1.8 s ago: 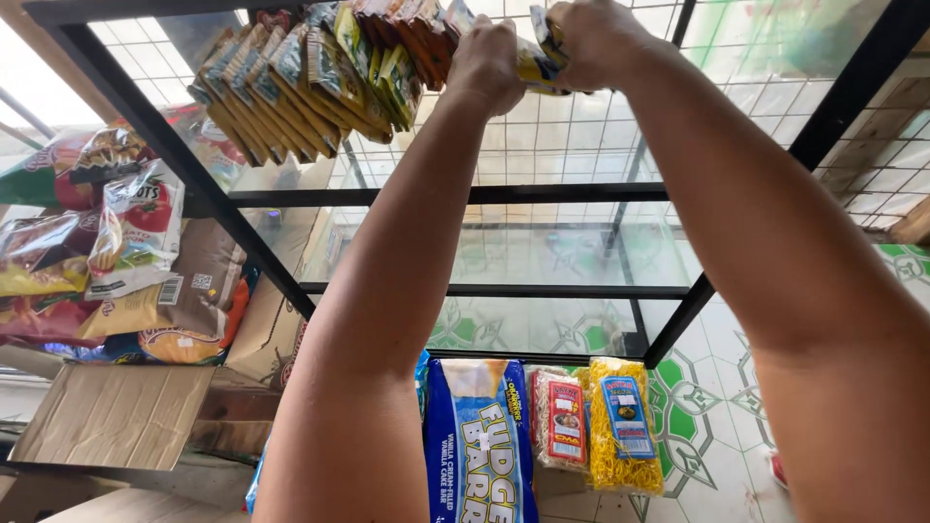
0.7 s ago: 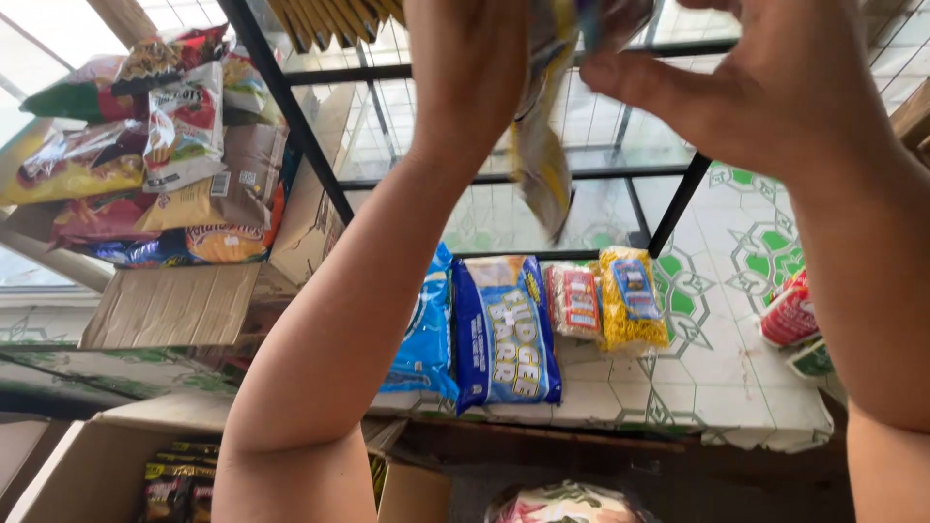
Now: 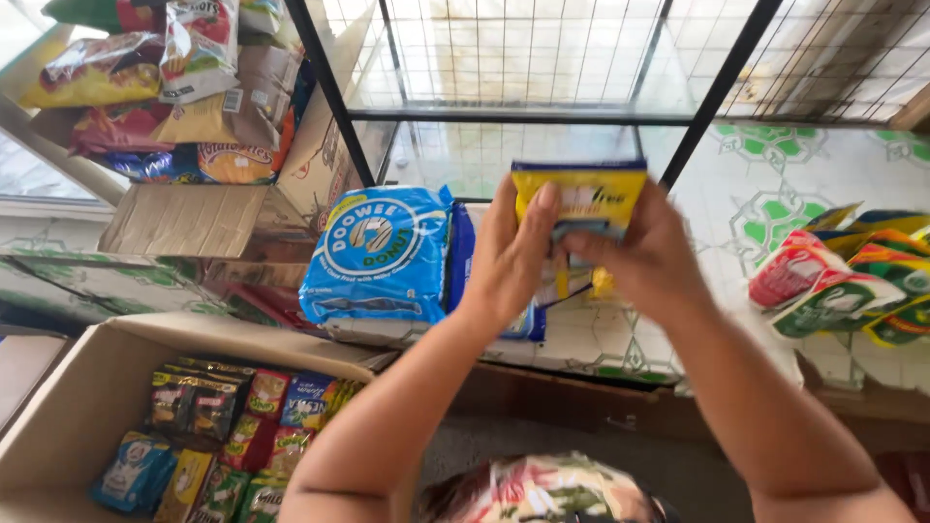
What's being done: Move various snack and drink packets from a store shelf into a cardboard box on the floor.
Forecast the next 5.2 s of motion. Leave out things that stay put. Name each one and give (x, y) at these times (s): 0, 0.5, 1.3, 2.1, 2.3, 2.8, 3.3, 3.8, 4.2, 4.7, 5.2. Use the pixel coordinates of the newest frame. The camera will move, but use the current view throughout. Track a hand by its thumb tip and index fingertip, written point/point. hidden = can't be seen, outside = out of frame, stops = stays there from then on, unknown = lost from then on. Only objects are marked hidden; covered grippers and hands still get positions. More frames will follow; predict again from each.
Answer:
yellow Birch Tree milk sachets: (577, 206) (739, 237) (643, 290) (638, 298) (636, 306) (640, 312) (653, 334) (654, 411) (589, 454) (435, 511) outside
left hand: (549, 191)/(556, 190) (650, 330)/(621, 245) (576, 266)/(589, 262) (612, 288)/(608, 273) (609, 295)/(605, 283) (610, 301)/(603, 285) (622, 323)/(617, 305) (615, 391)/(607, 374) (579, 431)/(568, 400) (443, 466)/(449, 447) (415, 514)/(423, 497)
right hand: (571, 242)/(585, 192) (717, 246)/(720, 209) (651, 295)/(650, 259) (650, 300)/(672, 246) (644, 300)/(654, 263) (649, 320)/(666, 284) (658, 332)/(672, 294) (647, 392)/(657, 345) (601, 429)/(617, 380) (467, 482)/(498, 424) outside/(471, 474)

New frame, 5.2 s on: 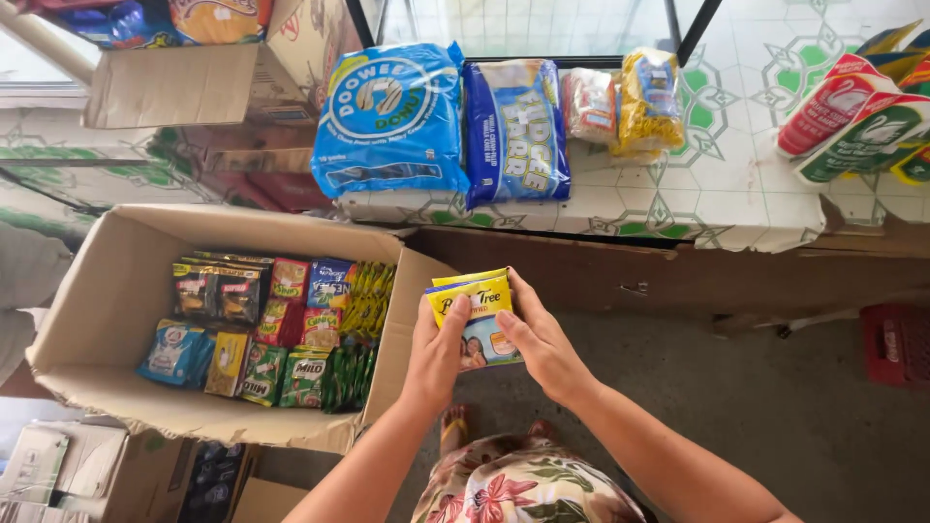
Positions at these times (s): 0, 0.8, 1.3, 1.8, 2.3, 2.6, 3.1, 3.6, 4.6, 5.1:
yellow Birch Tree milk sachets: (475, 317) (336, 254) (380, 276) (399, 262) (399, 260) (369, 270) (367, 278) stops
left hand: (460, 300)/(463, 293) (294, 241)/(312, 236) (360, 269)/(368, 262) (376, 289)/(361, 244) (377, 290)/(387, 252) (359, 286)/(345, 280) (512, 364)/(525, 326) (538, 122)/(557, 54) outside outside
right hand: (506, 313)/(506, 271) (323, 244)/(325, 232) (354, 275)/(383, 257) (377, 282)/(387, 260) (377, 285)/(382, 255) (355, 293)/(348, 255) (528, 319)/(521, 287) (556, 164)/(548, 132) outside unknown

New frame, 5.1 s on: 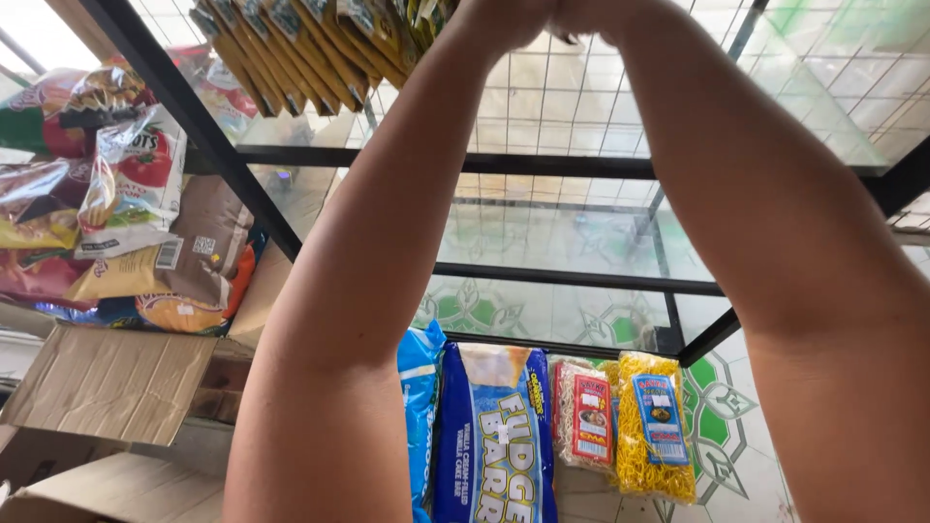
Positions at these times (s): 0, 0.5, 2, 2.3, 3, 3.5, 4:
blue Nestea apple sachets: (532, 32) (542, 78) outside outside outside outside outside
left hand: (546, 24)/(543, 8) (576, 93)/(557, 33) (539, 452)/(551, 442) outside/(602, 485) outside outside outside

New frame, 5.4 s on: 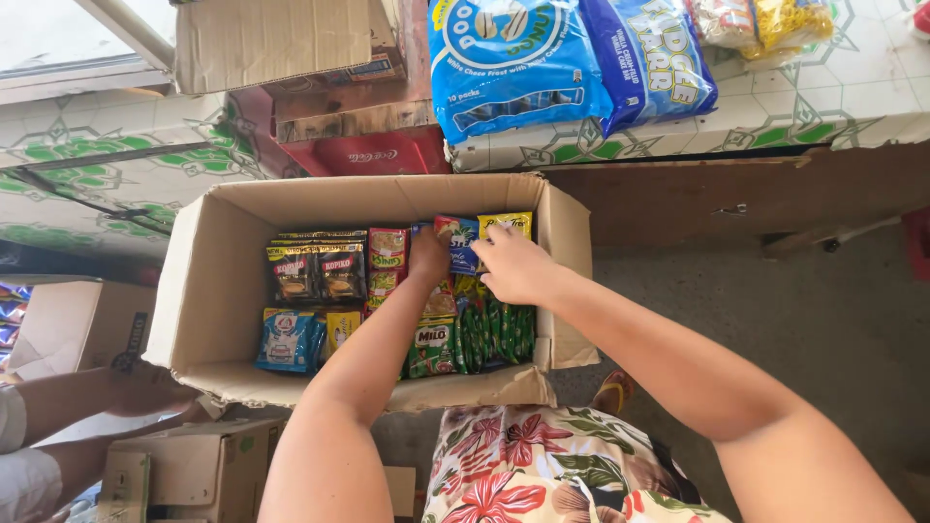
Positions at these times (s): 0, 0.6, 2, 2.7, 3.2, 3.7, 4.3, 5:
orange Tang sachets: hidden hidden hidden outside outside outside outside (904, 115)
left hand: (449, 235)/(434, 236) (473, 264)/(481, 221) (791, 169)/(787, 119) outside outside outside outside (804, 160)/(818, 164)
right hand: (487, 278)/(478, 244) (500, 251)/(488, 214) (752, 147)/(733, 113) outside outside outside outside outside

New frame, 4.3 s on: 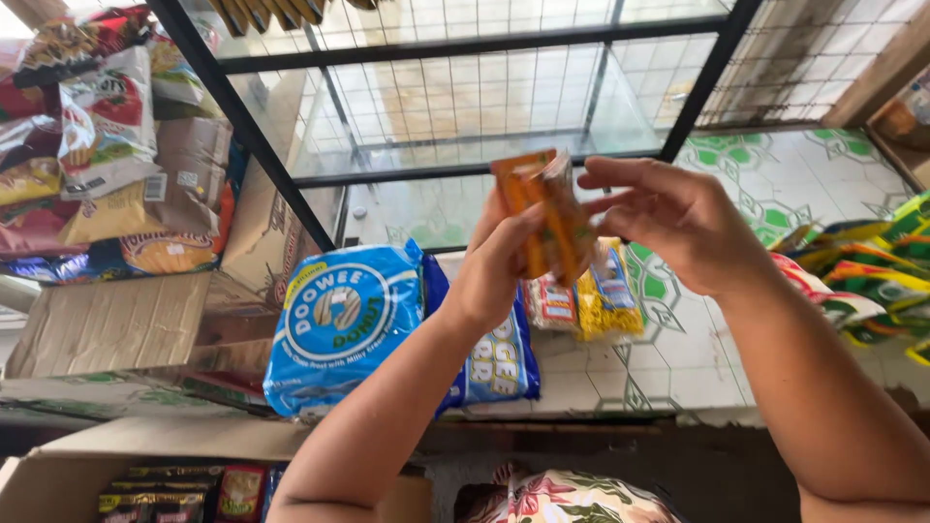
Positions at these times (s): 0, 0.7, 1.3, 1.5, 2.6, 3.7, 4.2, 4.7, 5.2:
orange Tang sachets: (542, 215) (708, 480) (606, 465) (614, 458) (671, 507) (687, 485) (605, 466) (555, 469) outside
left hand: (529, 209)/(539, 177) (634, 481)/(661, 473) (611, 449)/(606, 429) (596, 426)/(611, 426) (622, 452)/(645, 452) (628, 423)/(638, 394) (592, 437)/(581, 416) (557, 459)/(534, 428) outside/(437, 492)
right hand: (616, 215)/(596, 169) (778, 433)/(752, 427) outside outside/(679, 417) (690, 488)/(706, 460) (681, 485)/(692, 439) (611, 459)/(642, 409) (576, 447)/(586, 401) (482, 502)/(483, 441)

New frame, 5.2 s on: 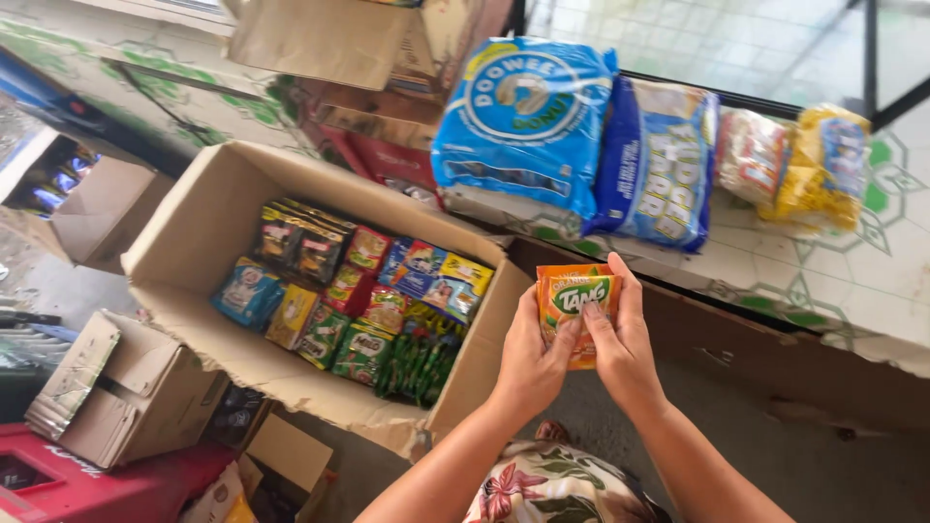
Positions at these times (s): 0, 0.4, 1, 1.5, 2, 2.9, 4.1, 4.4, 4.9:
orange Tang sachets: (577, 309) (357, 248) (356, 257) (368, 236) (363, 233) (330, 282) hidden hidden hidden
left hand: (573, 320)/(551, 280) (369, 250)/(370, 223) (379, 256)/(387, 251) (380, 261)/(387, 227) (368, 265)/(378, 231) (478, 334)/(486, 295) outside outside outside
right hand: (592, 303)/(609, 256) (395, 239)/(418, 207) (370, 300)/(374, 251) (382, 280)/(389, 241) (386, 272)/(382, 237) (510, 332)/(507, 297) outside outside outside

